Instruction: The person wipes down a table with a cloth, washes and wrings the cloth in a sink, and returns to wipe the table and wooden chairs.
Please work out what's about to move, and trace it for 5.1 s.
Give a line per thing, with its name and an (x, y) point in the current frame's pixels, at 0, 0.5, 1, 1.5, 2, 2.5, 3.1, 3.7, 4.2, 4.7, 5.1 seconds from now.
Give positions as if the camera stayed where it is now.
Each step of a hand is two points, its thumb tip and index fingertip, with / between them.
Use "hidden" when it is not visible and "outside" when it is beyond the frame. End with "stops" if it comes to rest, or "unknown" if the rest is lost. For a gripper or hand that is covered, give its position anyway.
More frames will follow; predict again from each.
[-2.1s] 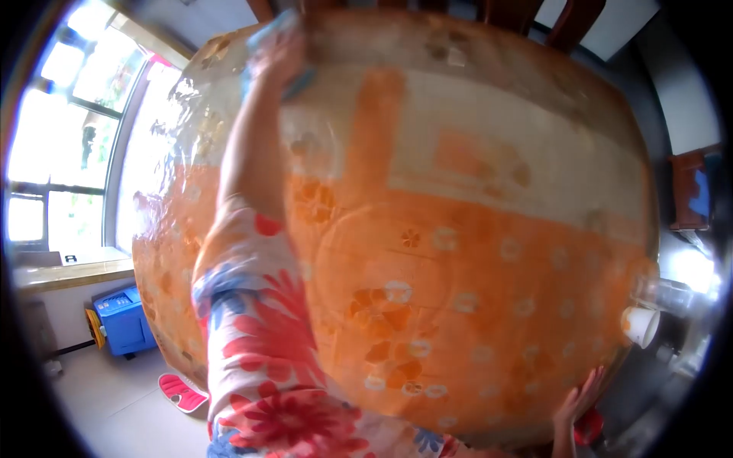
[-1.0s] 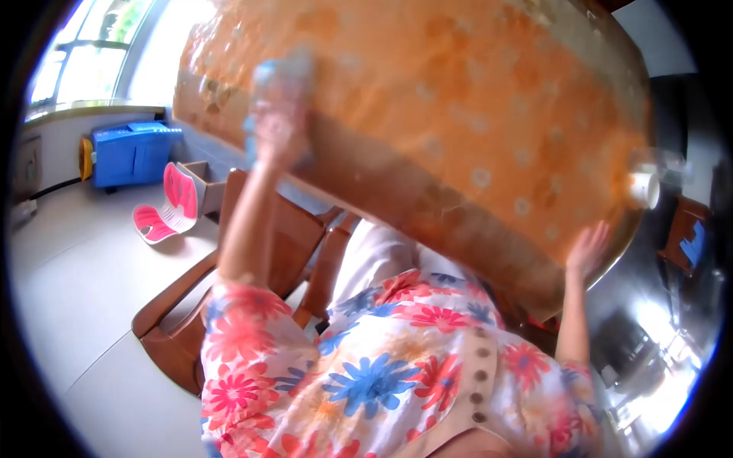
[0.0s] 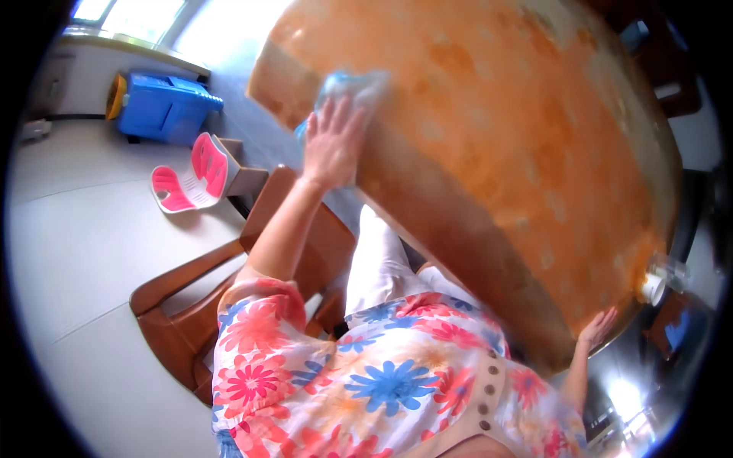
white cloth with blue trim: (341, 109) (291, 25) (413, 59) (540, 14) outside outside (325, 40) outside outside (312, 17) (407, 154)
left hand: (361, 133)/(364, 107) (305, 32)/(309, 14) (424, 97)/(449, 81) (567, 36)/(574, 28) outside outside (336, 74)/(351, 46) outside outside stops
right hand: (603, 312)/(615, 307) (584, 261)/(596, 263) (558, 224)/(579, 230) (556, 220)/(578, 225) (560, 217)/(578, 223) (559, 220)/(579, 224) (560, 222)/(579, 228) (561, 222)/(577, 227) outside (292, 25)/(307, 11) (401, 138)/(425, 148)

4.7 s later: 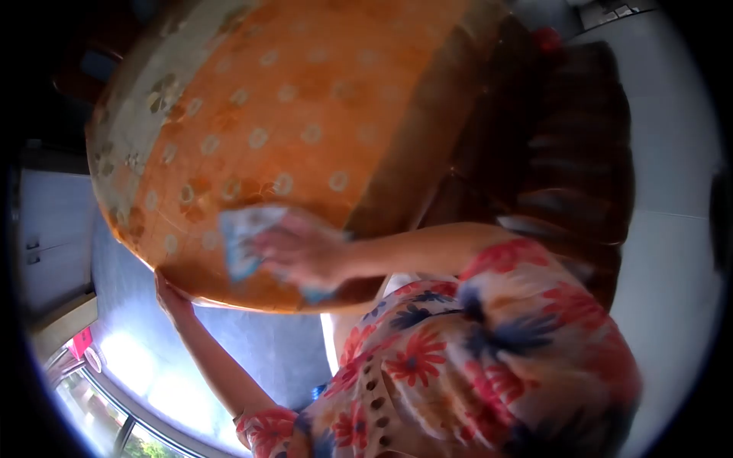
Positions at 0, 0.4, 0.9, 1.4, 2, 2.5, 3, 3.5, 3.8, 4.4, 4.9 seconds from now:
white cloth with blue trim: (269, 246) (411, 112) (262, 245) (125, 171) (83, 173) (48, 179) (50, 127) hidden hidden hidden hidden
left hand: (155, 268)/(163, 259) (157, 265)/(164, 257) (162, 267)/(164, 254) (176, 263)/(172, 248) (128, 258)/(136, 246) (40, 187)/(47, 177) (43, 140)/(44, 135) unknown
right hand: (283, 270)/(261, 255) (396, 121)/(400, 100) (256, 266)/(250, 240) (121, 185)/(117, 167) (78, 169)/(83, 167) (51, 154)/(48, 163) (55, 115)/(60, 117) unknown

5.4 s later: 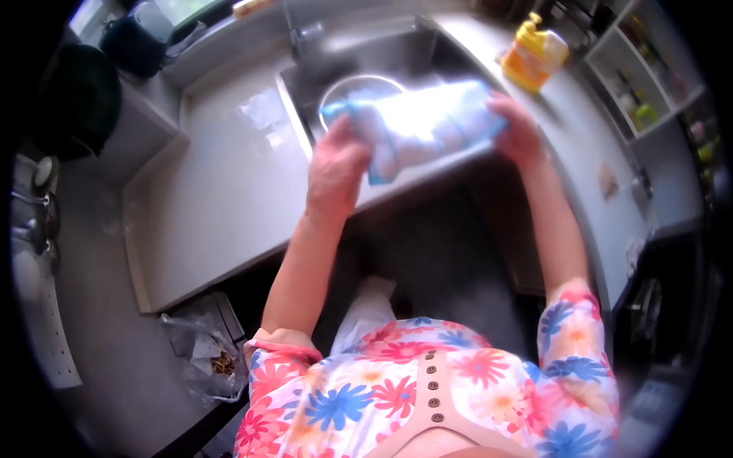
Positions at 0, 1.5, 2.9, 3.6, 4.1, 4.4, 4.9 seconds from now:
white cloth with blue trim: (418, 126) (357, 108) (346, 117) (368, 128) (356, 119) (364, 125) (360, 115)
left hand: (374, 153)/(375, 115) (338, 105)/(335, 108) (337, 109)/(349, 112) (349, 125)/(339, 127) (340, 109)/(349, 114) (348, 126)/(340, 129) (338, 109)/(340, 114)
right hand: (489, 104)/(470, 96) (363, 93)/(370, 97) (342, 109)/(344, 107) (373, 112)/(380, 113) (343, 97)/(353, 101) (372, 110)/(378, 110) (364, 94)/(371, 98)

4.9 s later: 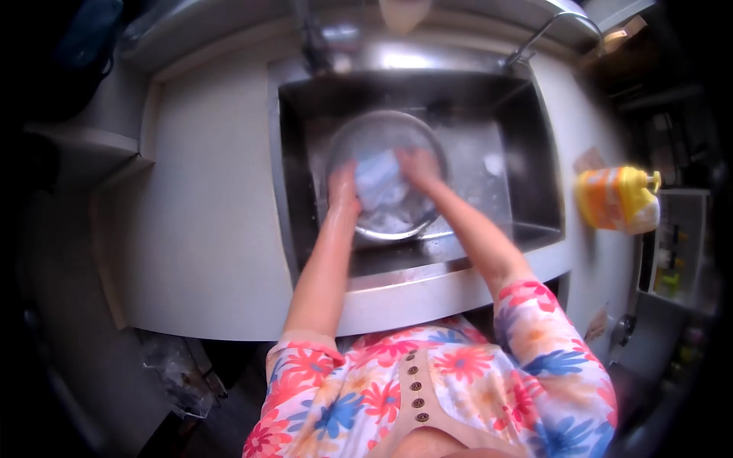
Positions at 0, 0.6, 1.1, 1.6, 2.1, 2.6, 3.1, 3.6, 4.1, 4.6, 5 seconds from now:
white cloth with blue trim: (379, 177) (389, 197) (399, 175) (398, 176) (415, 170) (415, 168) (403, 173) (413, 211) (385, 175) (377, 169) (334, 205)
left hand: (352, 161)/(354, 160) (376, 167)/(402, 175) (378, 155)/(403, 155) (407, 168)/(413, 176) (417, 165)/(430, 184) (430, 176)/(432, 170) (419, 174)/(406, 168) (428, 206)/(448, 208) (404, 176)/(399, 182) (382, 183)/(366, 161) (275, 206)/(285, 185)
right hand: (394, 149)/(402, 152) (397, 235)/(394, 228) (411, 138)/(387, 147) (372, 124)/(379, 139) (426, 103)/(391, 119) (397, 86)/(410, 119) (373, 131)/(382, 147) (431, 113)/(422, 124) (367, 133)/(366, 141) (376, 152)/(379, 161) (413, 220)/(410, 205)

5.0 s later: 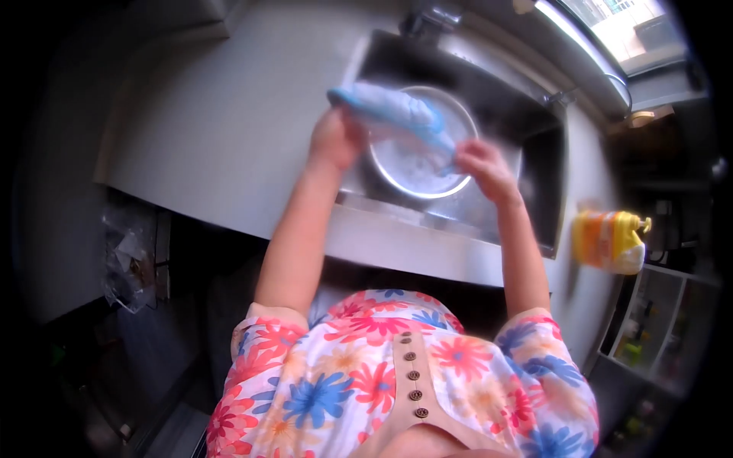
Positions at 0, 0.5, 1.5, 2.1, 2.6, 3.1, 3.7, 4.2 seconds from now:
white cloth with blue trim: (397, 118) (381, 237) (147, 371) (102, 361) (57, 305) (43, 258) (29, 245) (42, 254)
left hand: (349, 95)/(363, 87) (296, 250)/(300, 229) (145, 395)/(143, 384) (99, 367)/(99, 363) (58, 318)/(58, 316) (42, 271)/(41, 268) unknown
right hand: (455, 157)/(453, 149) (499, 218)/(459, 201) (124, 358)/(127, 357) (95, 359)/(94, 362) (47, 296)/(50, 296) (35, 245)/(37, 245) unknown

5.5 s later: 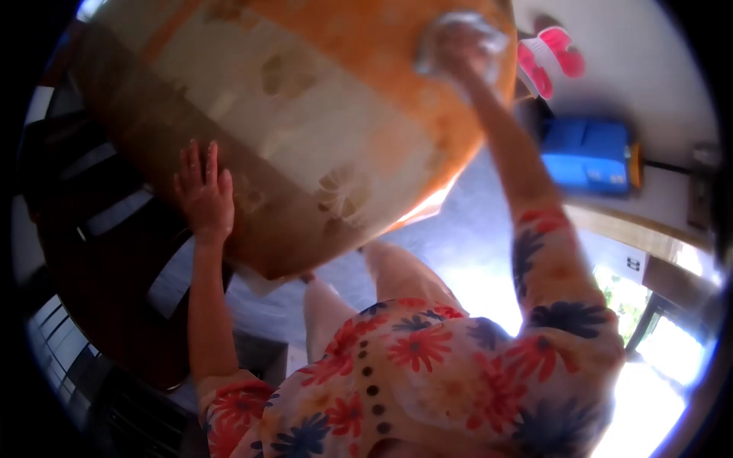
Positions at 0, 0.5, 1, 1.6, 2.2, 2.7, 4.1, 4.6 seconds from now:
white cloth with blue trim: (460, 48) (294, 216) (181, 179) (150, 154) (291, 238) (129, 116) outside (334, 93)
left hand: (223, 172)/(213, 143) (192, 181)/(181, 152) (197, 161)/(163, 138) (136, 151)/(123, 143) (347, 229)/(315, 206) (138, 95)/(122, 79) (261, 124)/(229, 102) (259, 122)/(226, 107)
right hand: (424, 51)/(436, 30) (363, 109)/(363, 75) (393, 114)/(396, 75) (392, 116)/(394, 76) (391, 111)/(395, 73) (393, 114)/(399, 74) (367, 1)/outside (380, 116)/(345, 103)

